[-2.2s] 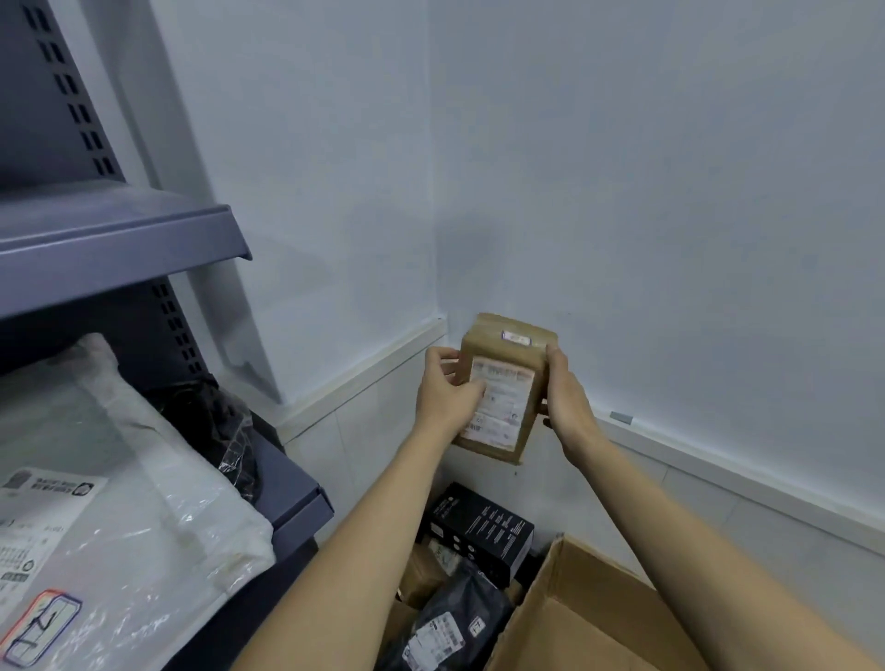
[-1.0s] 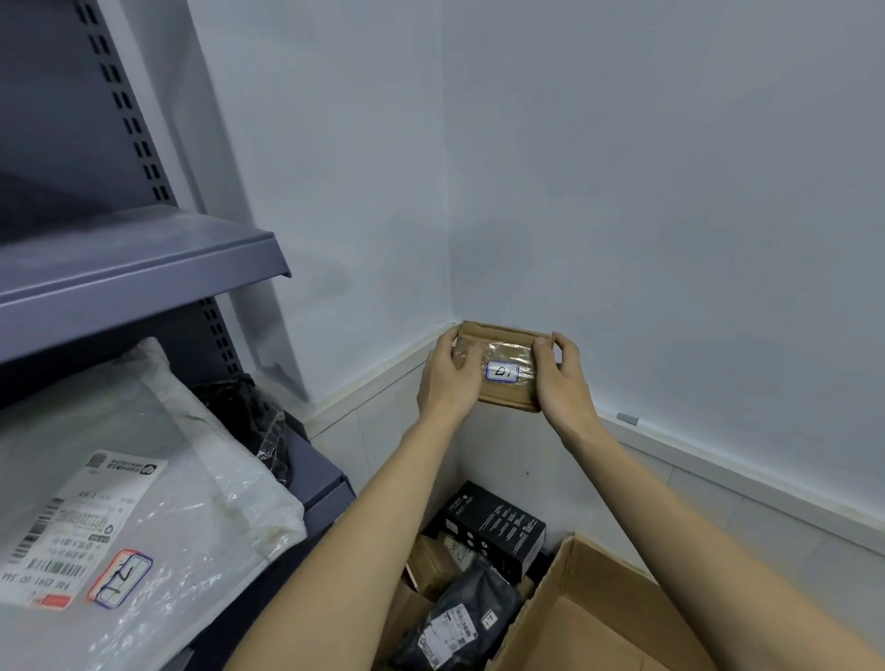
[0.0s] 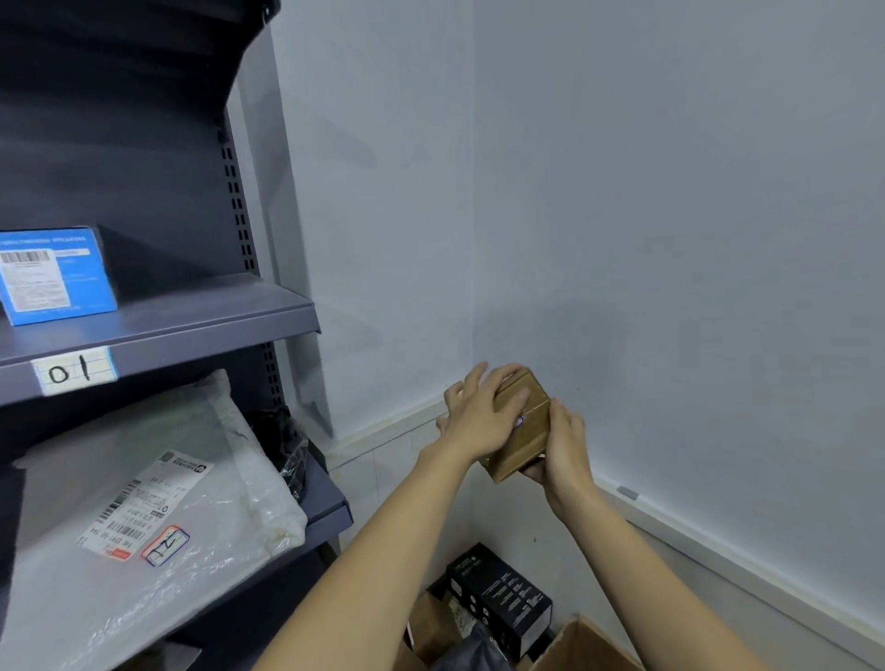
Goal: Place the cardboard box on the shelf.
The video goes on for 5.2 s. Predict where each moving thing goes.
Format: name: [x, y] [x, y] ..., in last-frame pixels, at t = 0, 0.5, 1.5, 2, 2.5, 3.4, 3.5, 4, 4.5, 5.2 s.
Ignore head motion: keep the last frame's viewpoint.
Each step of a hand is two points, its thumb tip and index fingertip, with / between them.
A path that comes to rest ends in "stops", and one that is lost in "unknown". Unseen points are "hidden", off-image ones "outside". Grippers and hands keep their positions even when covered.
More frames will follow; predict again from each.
small brown cardboard box labeled 10: [514, 423] [511, 419] [145, 243] hidden hidden hidden hidden hidden hidden hidden
left hand: [528, 392]/[523, 368] [522, 405]/[486, 366] outside/[28, 191] unknown
right hand: [552, 401]/[541, 407] [553, 389]/[549, 402] [222, 186]/[238, 235] unknown

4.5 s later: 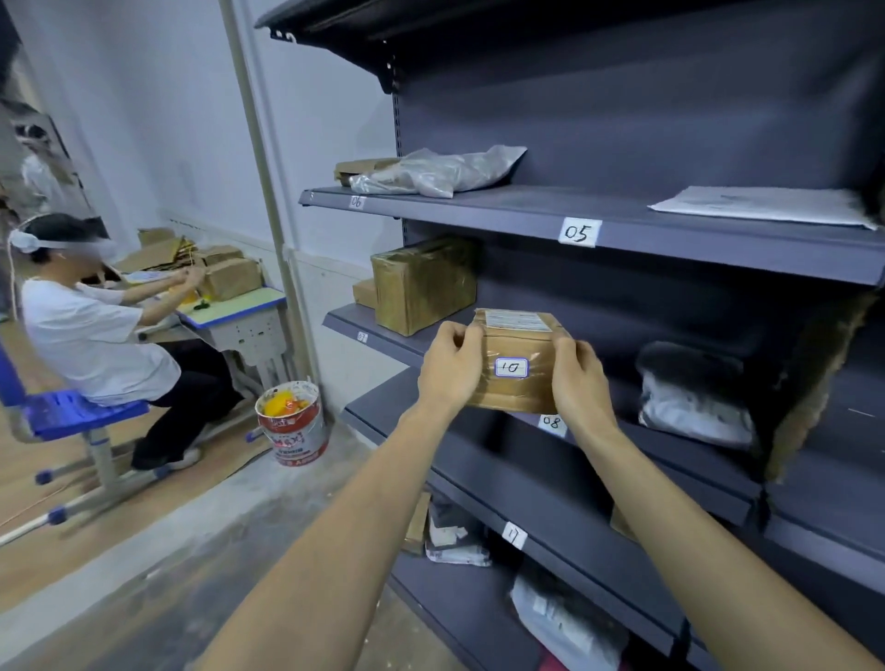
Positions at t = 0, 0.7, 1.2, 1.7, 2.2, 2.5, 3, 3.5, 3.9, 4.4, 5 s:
small brown cardboard box labeled 10: [516, 361] [463, 378] [730, 617] outside hidden hidden hidden hidden hidden hidden hidden
left hand: [472, 325]/[476, 340] [440, 333]/[447, 345] [702, 512]/[697, 534] outside unknown
right hand: [566, 330]/[551, 343] [513, 367]/[507, 378] outside/[846, 650] unknown

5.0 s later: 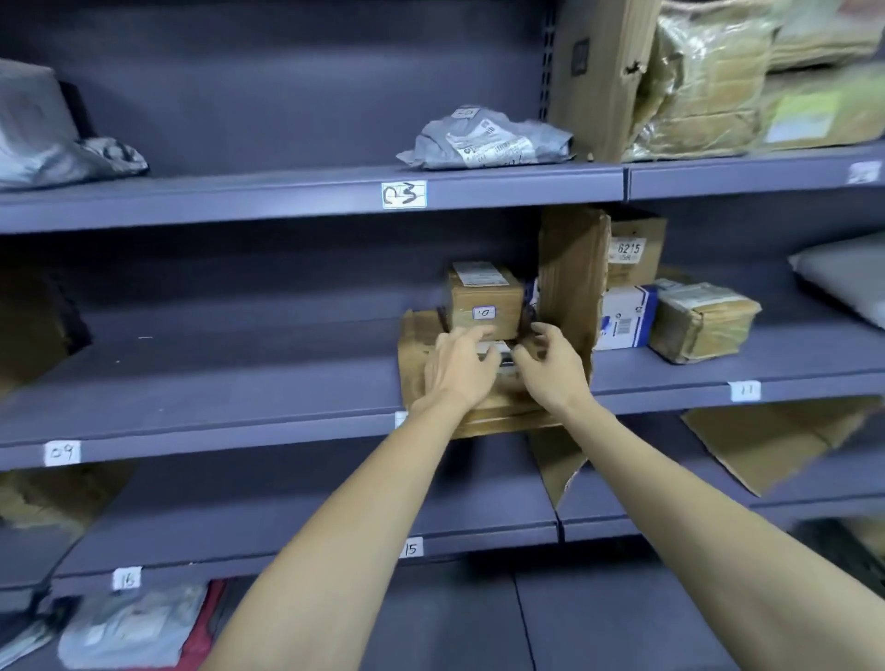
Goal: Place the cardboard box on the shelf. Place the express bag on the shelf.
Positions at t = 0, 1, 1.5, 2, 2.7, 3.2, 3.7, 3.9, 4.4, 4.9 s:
left hand: [490, 345]/[493, 328] outside outside outside outside outside outside outside outside outside
right hand: [515, 346]/[531, 323] outside outside outside outside outside outside outside outside outside

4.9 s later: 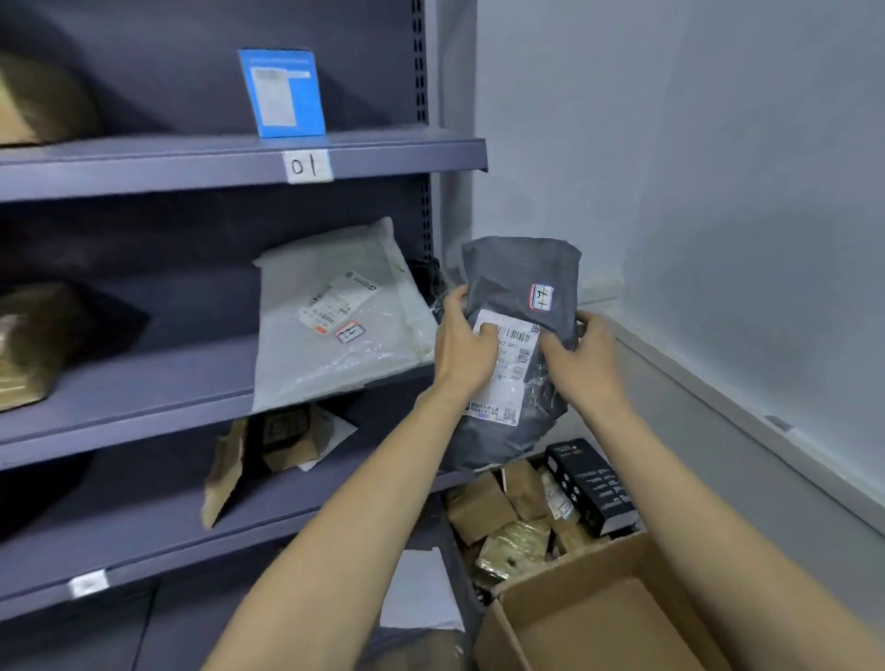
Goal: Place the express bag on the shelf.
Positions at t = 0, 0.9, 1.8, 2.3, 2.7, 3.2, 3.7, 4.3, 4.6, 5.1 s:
dark gray plastic express bag: [509, 353] outside outside outside outside outside outside hidden hidden outside
left hand: [485, 327]/[467, 287] outside outside outside outside outside outside unknown
right hand: [538, 334]/[559, 318] outside outside outside outside outside outside unknown

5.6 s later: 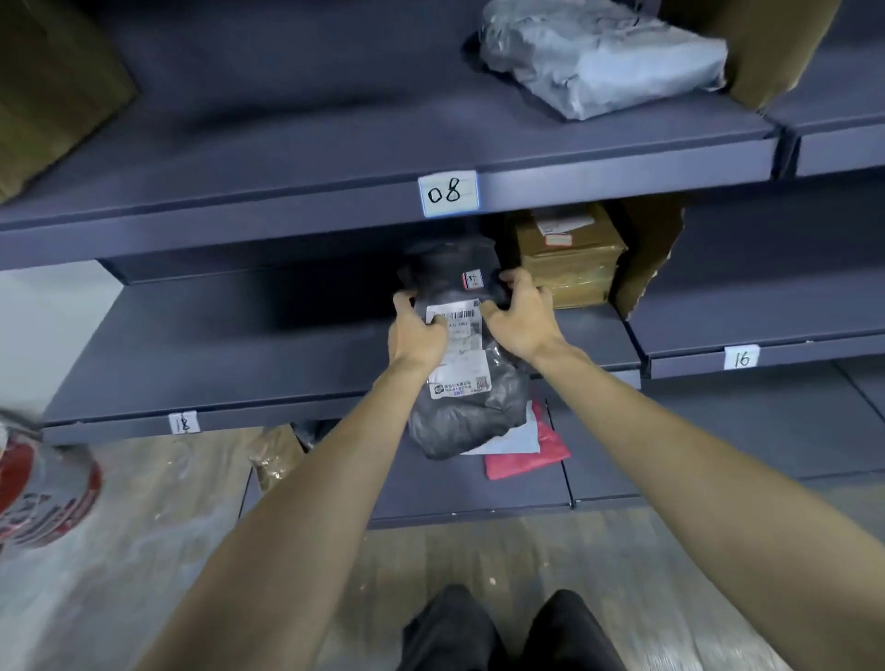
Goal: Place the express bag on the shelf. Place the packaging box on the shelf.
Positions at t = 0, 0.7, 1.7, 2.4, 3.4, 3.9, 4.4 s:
dark gray plastic express bag: [462, 346] [462, 305] [508, 307] hidden hidden hidden hidden
left hand: [435, 316]/[419, 296] [451, 281]/[433, 263] [728, 346]/[735, 323] outside outside outside outside
right hand: [489, 302]/[502, 276] [475, 278]/[496, 258] [827, 333]/[836, 307] outside outside outside outside

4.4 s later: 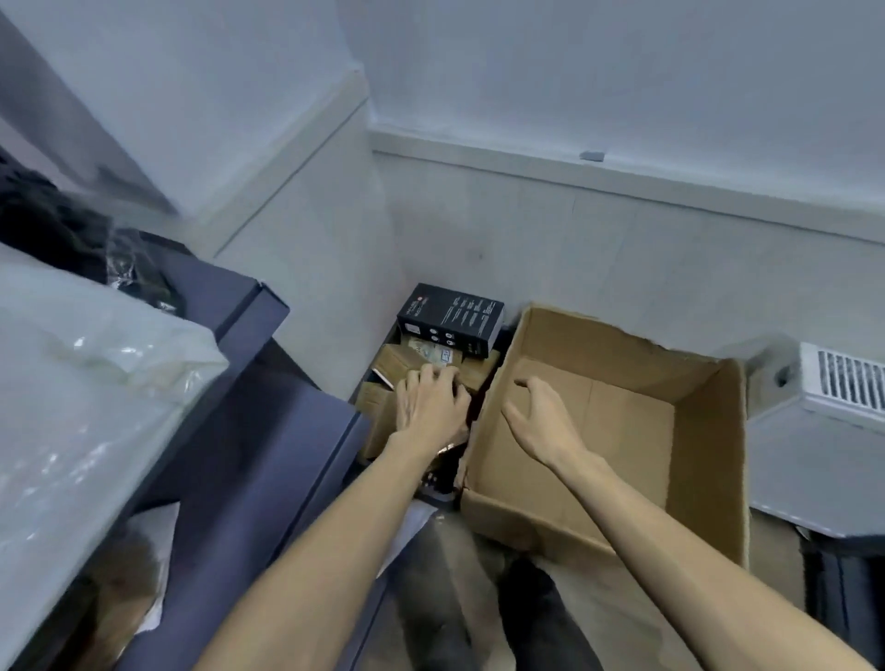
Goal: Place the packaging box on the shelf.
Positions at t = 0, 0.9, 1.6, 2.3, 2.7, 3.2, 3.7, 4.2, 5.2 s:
black hair drier packaging box: [451, 320] [453, 316] [447, 328] [416, 263] [433, 207] [453, 156] [476, 161] [474, 138] [58, 401]
left hand: [460, 387]/[453, 374] [433, 323]/[429, 314] [444, 319]/[427, 311] [431, 235]/[378, 234] [452, 153]/[385, 173] [442, 118]/[432, 127] [435, 121]/[441, 135] [426, 125]/[412, 114] outside
right hand: [508, 400]/[517, 379] [463, 318]/[474, 302] [472, 298]/[472, 311] [441, 229]/[440, 224] [468, 160]/[453, 156] [467, 101]/[446, 107] [511, 115]/[508, 116] [516, 109]/[523, 101] [118, 334]/[94, 252]

